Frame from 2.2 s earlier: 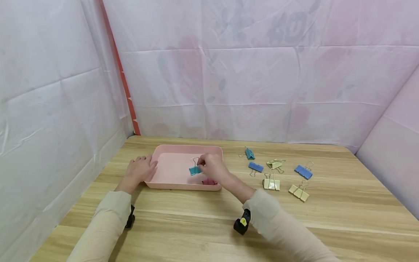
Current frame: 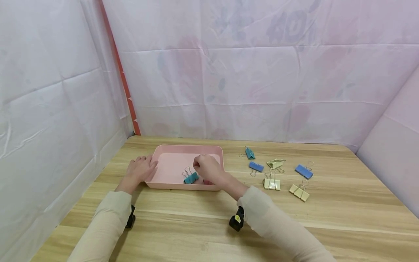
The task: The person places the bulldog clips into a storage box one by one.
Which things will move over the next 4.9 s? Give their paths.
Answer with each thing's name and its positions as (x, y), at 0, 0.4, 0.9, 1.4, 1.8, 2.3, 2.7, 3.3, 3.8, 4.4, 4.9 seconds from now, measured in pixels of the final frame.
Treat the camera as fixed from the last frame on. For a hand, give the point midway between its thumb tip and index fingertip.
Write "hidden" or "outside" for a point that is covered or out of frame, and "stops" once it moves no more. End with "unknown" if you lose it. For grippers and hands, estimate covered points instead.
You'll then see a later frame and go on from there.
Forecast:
pink binder clip: (256, 193) (256, 193) (256, 193) (256, 193) (256, 193) (256, 193) (256, 193) (253, 195) (249, 195) (248, 194) (247, 192)
right hand: (200, 168) (206, 164) (220, 165) (238, 165) (252, 170) (256, 174) (258, 183) (260, 193) (255, 191) stops

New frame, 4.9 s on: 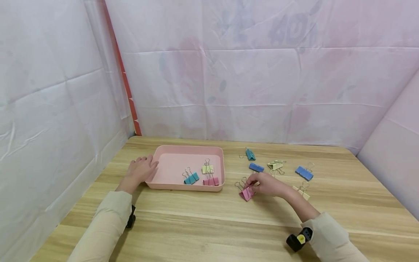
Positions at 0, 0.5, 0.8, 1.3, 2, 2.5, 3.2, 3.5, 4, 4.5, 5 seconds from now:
pink binder clip: (247, 193) (247, 191) (247, 190) (245, 186) (243, 178) (239, 175) (235, 170) (234, 168) (233, 166) (231, 165) (228, 162)
right hand: (256, 191) (256, 189) (256, 187) (255, 183) (252, 177) (249, 172) (245, 168) (244, 165) (242, 164) (240, 162) (237, 160)

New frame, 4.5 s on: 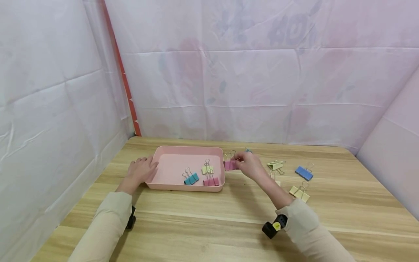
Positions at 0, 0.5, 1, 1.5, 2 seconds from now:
pink binder clip: (231, 165) (228, 163) (223, 160) (219, 157) hidden
right hand: (240, 163) (237, 161) (233, 158) (228, 154) unknown

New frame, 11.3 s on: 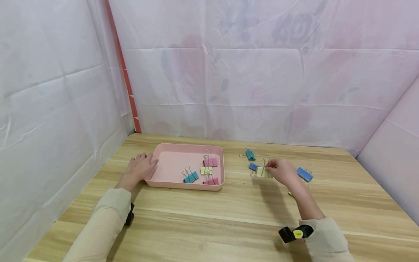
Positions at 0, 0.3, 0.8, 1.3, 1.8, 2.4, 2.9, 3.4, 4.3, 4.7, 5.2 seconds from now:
yellow binder clip: (264, 172) (259, 170) (250, 169) (241, 166) (228, 165) (216, 164) (211, 169) (210, 173) stops
right hand: (274, 171) (268, 169) (260, 167) (250, 164) (237, 163) (224, 162) (220, 166) (219, 171) (223, 168) (233, 163) (256, 158)

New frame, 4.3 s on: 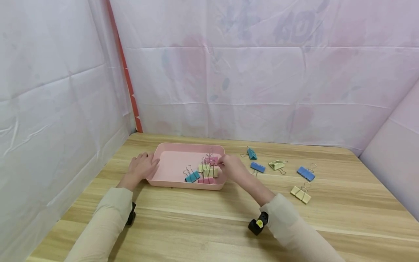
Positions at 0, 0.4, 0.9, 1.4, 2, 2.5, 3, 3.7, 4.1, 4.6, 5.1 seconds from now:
right hand: (224, 167) (235, 162) (258, 158) (269, 165) (266, 169) (264, 172) (264, 173) (265, 172) (265, 171) (264, 167) (261, 163)

